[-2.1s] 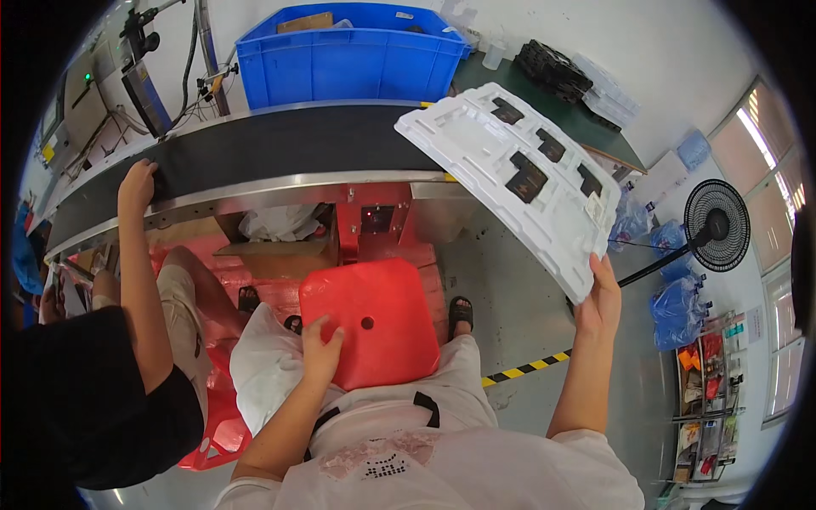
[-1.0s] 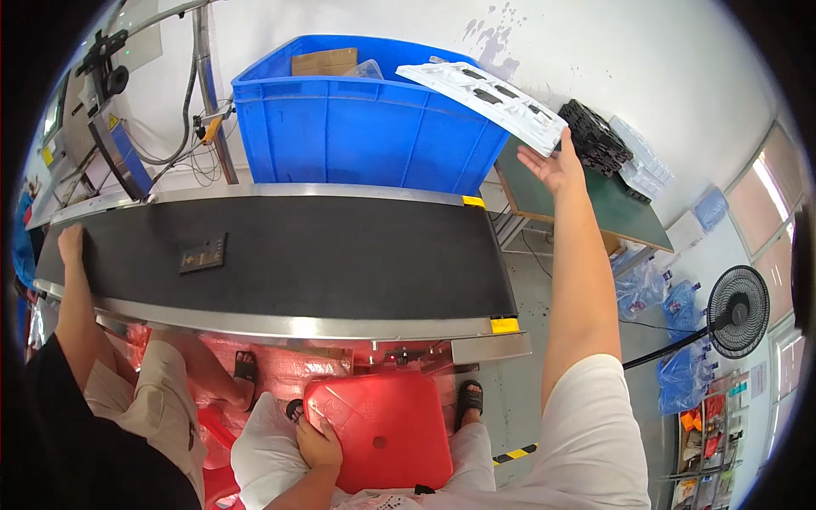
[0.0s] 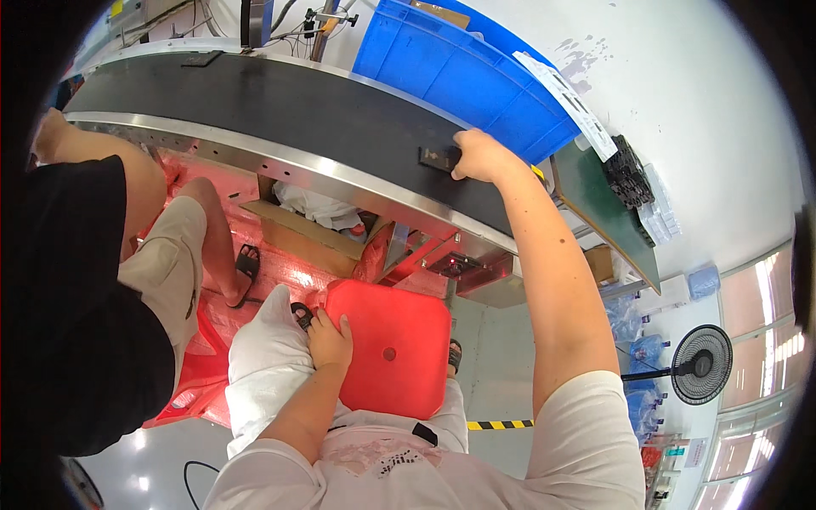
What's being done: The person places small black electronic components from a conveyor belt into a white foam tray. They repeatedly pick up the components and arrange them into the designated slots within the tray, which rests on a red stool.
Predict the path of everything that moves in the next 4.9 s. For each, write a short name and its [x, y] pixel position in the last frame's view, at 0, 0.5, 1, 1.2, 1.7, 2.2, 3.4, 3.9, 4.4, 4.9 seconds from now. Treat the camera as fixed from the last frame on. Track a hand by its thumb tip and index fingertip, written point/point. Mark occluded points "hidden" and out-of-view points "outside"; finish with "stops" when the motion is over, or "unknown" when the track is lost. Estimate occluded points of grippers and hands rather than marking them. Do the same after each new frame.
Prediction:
bunch of flat black components: [440, 159] [495, 273] [386, 410] [380, 406] [370, 417] [434, 251] hidden hidden hidden hidden
left hand: [344, 318]/[320, 311] [344, 315]/[319, 305] [380, 391]/[387, 399] [375, 389]/[381, 393] [374, 385]/[379, 390] [310, 323]/[288, 315] [303, 314]/[284, 316] stops
right hand: [459, 178]/[462, 156] [502, 248]/[501, 246] [386, 395]/[387, 387] [375, 397]/[387, 373] [366, 417]/[379, 379] [437, 176]/[452, 163] [485, 147]/[514, 151] [410, 109]/[453, 103] [410, 108]/[442, 111] [454, 135]/[475, 135]

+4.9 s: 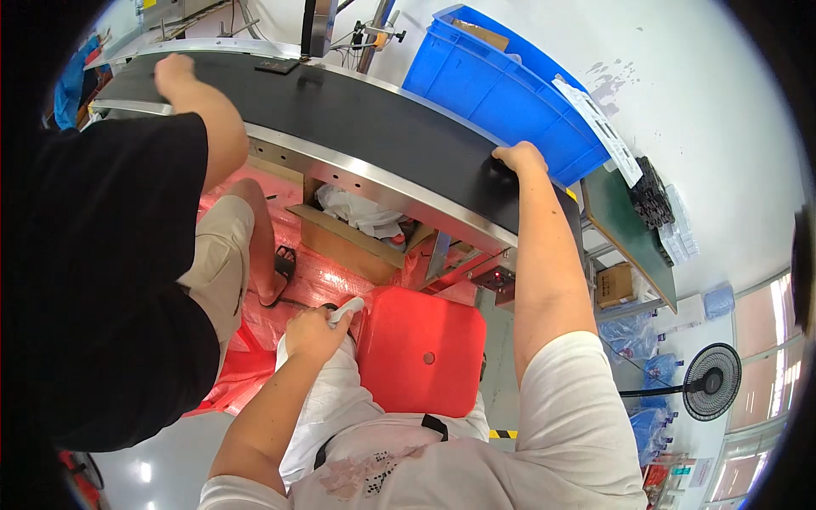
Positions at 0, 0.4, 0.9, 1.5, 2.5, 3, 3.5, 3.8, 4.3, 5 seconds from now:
bunch of flat black components: hidden hidden [498, 131] [455, 122] hidden hidden hidden hidden [520, 155] [452, 124]
right hand: [497, 156]/[514, 157] [510, 164]/[545, 154] [477, 143]/[519, 123] [437, 105]/[465, 119] [476, 131]/[514, 136] [446, 117]/[495, 120] [484, 147]/[515, 146] [508, 160]/[543, 161] [502, 163]/[538, 150] [437, 116]/[479, 117]

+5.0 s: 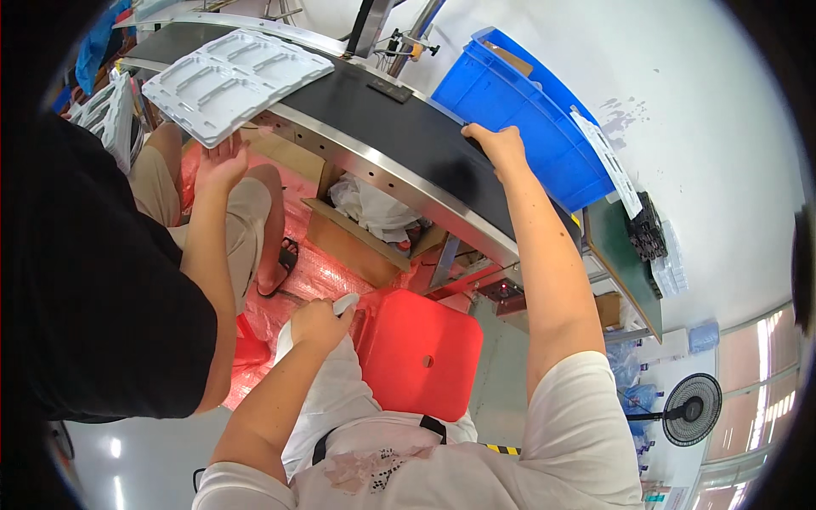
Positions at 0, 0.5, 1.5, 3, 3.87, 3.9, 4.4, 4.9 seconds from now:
bunch of flat black components: [476, 140] [491, 147] [523, 162] [556, 180] stops
white six-slot tray: [233, 79] [233, 79] [233, 79] [233, 79] [319, 312] [318, 316] [323, 309] [317, 311]
left hand: [351, 309]/[329, 315] [344, 308]/[324, 313] [274, 279]/[261, 281] [246, 247]/[232, 246] [182, 248]/[180, 248] [178, 249]/[176, 250] [186, 262]/[182, 244] [265, 352]/[271, 334]
right hand: [467, 131]/[502, 137] [448, 108]/[478, 121] [522, 157]/[538, 173] [521, 254]/[509, 258] [367, 406]/[369, 387] [366, 408]/[368, 390] [370, 376]/[380, 378] [374, 350]/[391, 355]

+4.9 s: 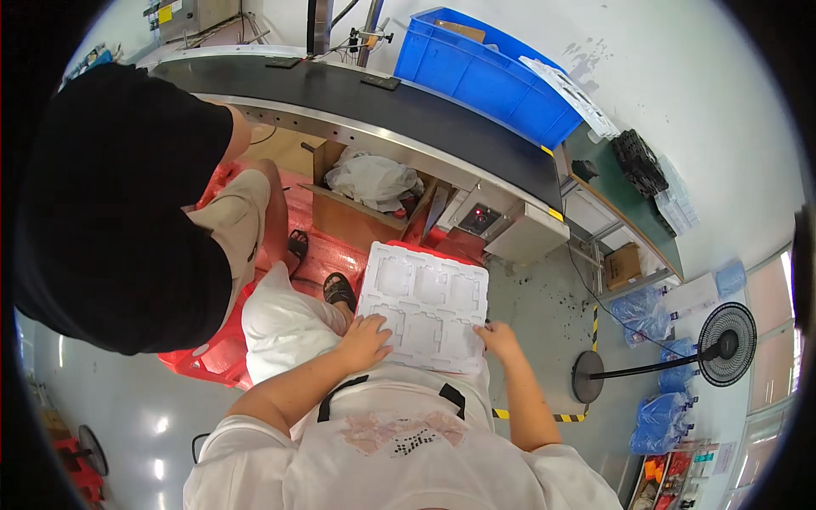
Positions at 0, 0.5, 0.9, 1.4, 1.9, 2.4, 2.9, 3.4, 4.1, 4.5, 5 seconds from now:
flat black component: [380, 82] [380, 82] [444, 109] [486, 132] [458, 205] [429, 287] [435, 283] stops
flat black component: [283, 62] [283, 62] [283, 62] [385, 86] [391, 171] [400, 276] stops
flat black component: hidden hidden hidden hidden hidden [314, 70] [314, 70] hidden hidden hidden [509, 142]
left hand: [387, 352]/[388, 336] [395, 278]/[401, 264] [392, 84]/[397, 74] [373, 87]/[394, 80] [442, 82]/[442, 73] [398, 270]/[396, 263] [394, 279]/[394, 268] [407, 300]/[407, 273] [409, 304]/[405, 278] [408, 317]/[405, 289] [434, 116]/[441, 106]
right hand: [475, 330]/[485, 332] [459, 107]/[471, 119] [449, 108]/[476, 114] [476, 127]/[490, 122] [459, 214]/[447, 191] [433, 287]/[428, 272] [437, 296]/[445, 282] [434, 305]/[447, 297] [433, 304]/[448, 294] [465, 267]/[465, 262] [516, 133]/[534, 143]

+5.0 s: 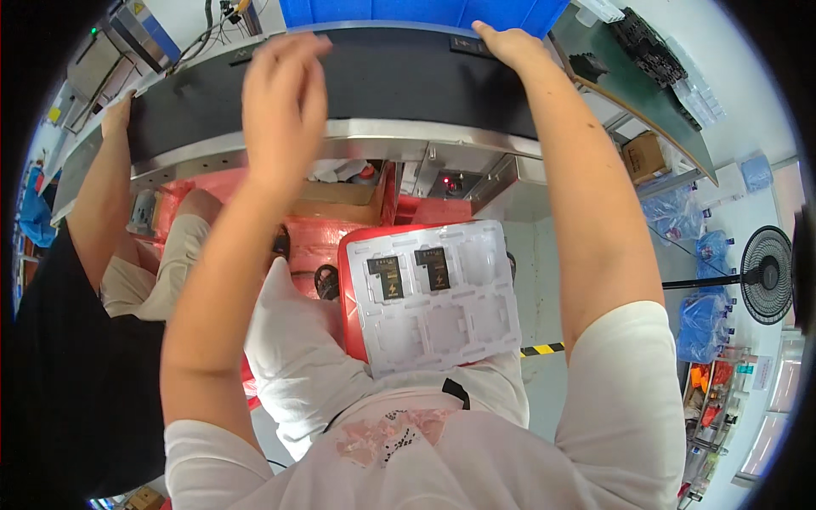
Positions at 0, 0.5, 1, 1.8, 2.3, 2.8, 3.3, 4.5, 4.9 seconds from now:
flat black component: [469, 46] [489, 96] [480, 261] [473, 274] stops
flat black component: [245, 55] [303, 101] [371, 161] [399, 349] [383, 343] stops
flat black component: hidden hidden hidden hidden hidden [162, 91] [162, 91] [479, 330] [471, 333]
left hand: [316, 66]/[322, 45] [324, 51]/[308, 27] [354, 119]/[344, 118] [388, 331]/[365, 300] [369, 322]/[337, 295] [381, 333]/[366, 300] [380, 330]/[363, 299] unknown
right hand: [476, 33]/[507, 39] [505, 78]/[503, 53] [481, 252]/[477, 239] [504, 284]/[518, 271] [484, 317]/[500, 301] [473, 263]/[473, 246] [481, 283]/[491, 280] [485, 321]/[476, 303] [468, 353]/[462, 333]

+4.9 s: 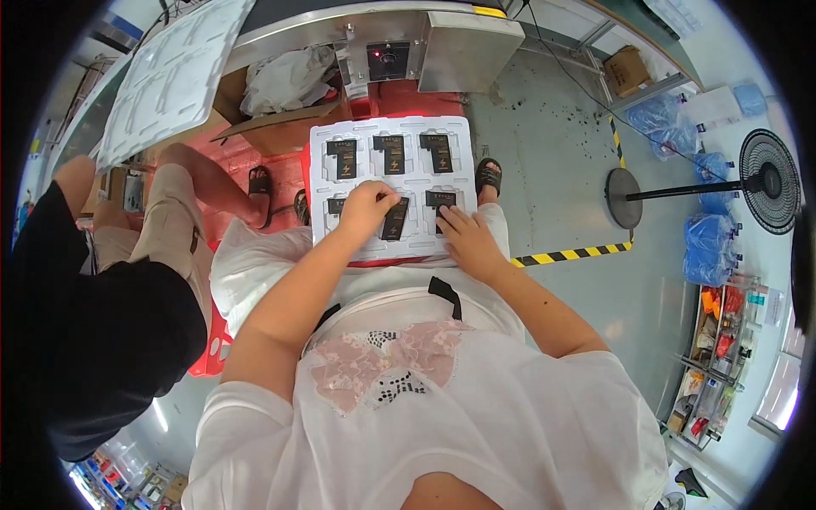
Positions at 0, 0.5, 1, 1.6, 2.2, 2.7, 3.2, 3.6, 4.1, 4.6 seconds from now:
white six-slot tray: [172, 74] [172, 74] [172, 74] [364, 20] [383, 40] [366, 182] [404, 176] [402, 186] [389, 188] [392, 191]
flat black component: hidden hidden hidden hidden hidden hidden [176, 6] [176, 6] [176, 6] outside
flat black component: hidden hidden hidden hidden hidden hidden hidden [148, 45] [148, 45] outside
left hand: [395, 197]/[391, 196] [395, 225]/[381, 191] [395, 237]/[402, 209] [341, 31]/[368, 35] [325, 63]/[345, 52] [344, 278]/[363, 289] [334, 221]/[323, 225] [333, 235]/[320, 234] [308, 205]/[300, 195] outside
right hand: [448, 243]/[439, 221] [449, 246]/[444, 222] [447, 245]/[443, 216] [433, 156]/[439, 134] [449, 154]/[451, 149] [474, 221]/[469, 200] [478, 204]/[489, 198] [474, 217]/[479, 217] [419, 1]/[426, 11] outside

